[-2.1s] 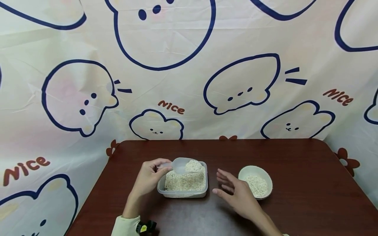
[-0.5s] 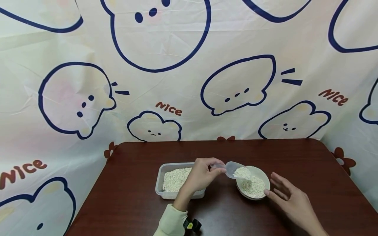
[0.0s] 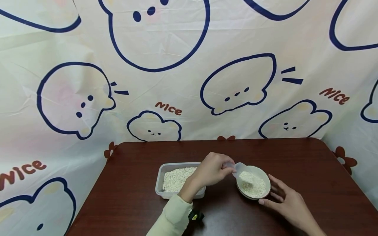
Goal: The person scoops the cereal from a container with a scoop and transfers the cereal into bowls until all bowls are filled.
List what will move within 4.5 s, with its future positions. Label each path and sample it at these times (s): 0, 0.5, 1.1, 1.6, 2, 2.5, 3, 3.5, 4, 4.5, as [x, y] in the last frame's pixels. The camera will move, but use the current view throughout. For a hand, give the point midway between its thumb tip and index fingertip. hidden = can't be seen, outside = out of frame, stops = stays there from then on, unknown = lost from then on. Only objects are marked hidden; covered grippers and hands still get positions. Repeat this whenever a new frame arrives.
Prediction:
translucent plastic scoop: [240, 171] [239, 169] [236, 167] [218, 161] [201, 158] [187, 160] [178, 163] [168, 167] [166, 170] [174, 173]
left hand: [232, 169] [232, 166] [227, 166] [208, 162] [189, 159] [174, 161] [164, 165] [155, 168] [154, 172] [165, 173]
right hand: [259, 186] [261, 187] [261, 187] [263, 182] [256, 177] [238, 180] [222, 184] [208, 187] [201, 186] [197, 187]

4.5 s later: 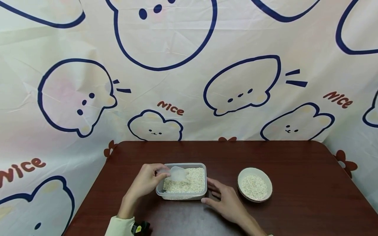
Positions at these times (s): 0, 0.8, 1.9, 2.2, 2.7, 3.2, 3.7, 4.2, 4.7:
translucent plastic scoop: [175, 174] [186, 176] [177, 170] [175, 168] [176, 167] [189, 166] [206, 166] [222, 166] [235, 169]
left hand: [167, 174] [180, 176] [166, 170] [164, 169] [164, 168] [176, 167] [193, 166] [209, 165] [223, 167]
right hand: [199, 188] [197, 187] [199, 187] [199, 187] [204, 185] [216, 183] [232, 181] [252, 181] [266, 182]

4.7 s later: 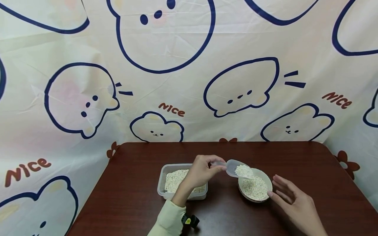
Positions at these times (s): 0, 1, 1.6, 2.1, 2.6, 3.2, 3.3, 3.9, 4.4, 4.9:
translucent plastic scoop: [234, 168] [243, 171] [243, 171] [231, 166] [207, 159] [189, 162] [185, 163] [167, 169] [166, 172] [178, 176]
left hand: [223, 167] [234, 168] [233, 167] [220, 164] [196, 160] [177, 164] [173, 165] [156, 171] [156, 173] [169, 177]
right hand: [265, 182] [262, 190] [262, 190] [266, 185] [256, 181] [232, 182] [226, 183] [206, 185] [200, 187] [199, 186]

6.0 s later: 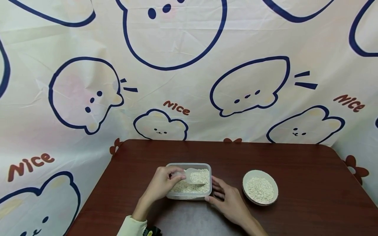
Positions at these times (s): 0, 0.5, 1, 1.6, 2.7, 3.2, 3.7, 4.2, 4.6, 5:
translucent plastic scoop: [193, 176] [188, 173] [182, 170] [187, 166] [225, 167] [241, 172] [248, 174] [249, 174] [245, 171] [245, 170]
left hand: [182, 176] [175, 174] [169, 170] [175, 167] [213, 166] [228, 170] [238, 171] [241, 172] [238, 169] [236, 167]
right hand: [203, 186] [203, 186] [206, 186] [213, 185] [251, 185] [272, 187] [271, 192] [270, 195] stops

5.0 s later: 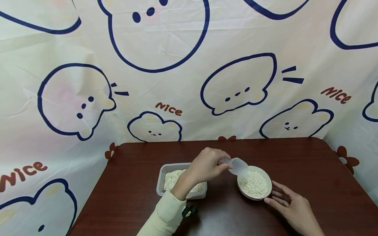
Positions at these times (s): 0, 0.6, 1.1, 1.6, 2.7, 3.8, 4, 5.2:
translucent plastic scoop: [237, 167] [223, 162] [200, 158] [184, 162] [168, 173] [181, 181] [183, 181] [184, 177]
left hand: [229, 165] [212, 162] [189, 160] [172, 164] [157, 174] [171, 182] [175, 183] [172, 179]
right hand: [263, 189] [265, 184] [255, 180] [231, 183] [200, 186] stops

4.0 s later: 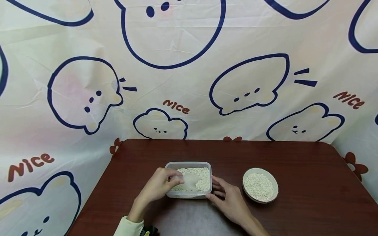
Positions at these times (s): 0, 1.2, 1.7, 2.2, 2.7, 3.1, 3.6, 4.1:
translucent plastic scoop: [188, 180] [189, 176] [183, 172] [183, 167] [195, 163] [208, 163] [227, 165] [241, 169]
left hand: [180, 182] [178, 178] [172, 173] [171, 168] [183, 165] [196, 164] [215, 165] [230, 167]
right hand: [203, 185] [204, 185] [204, 185] [208, 185] [223, 183] [240, 182] [262, 183] [272, 187]

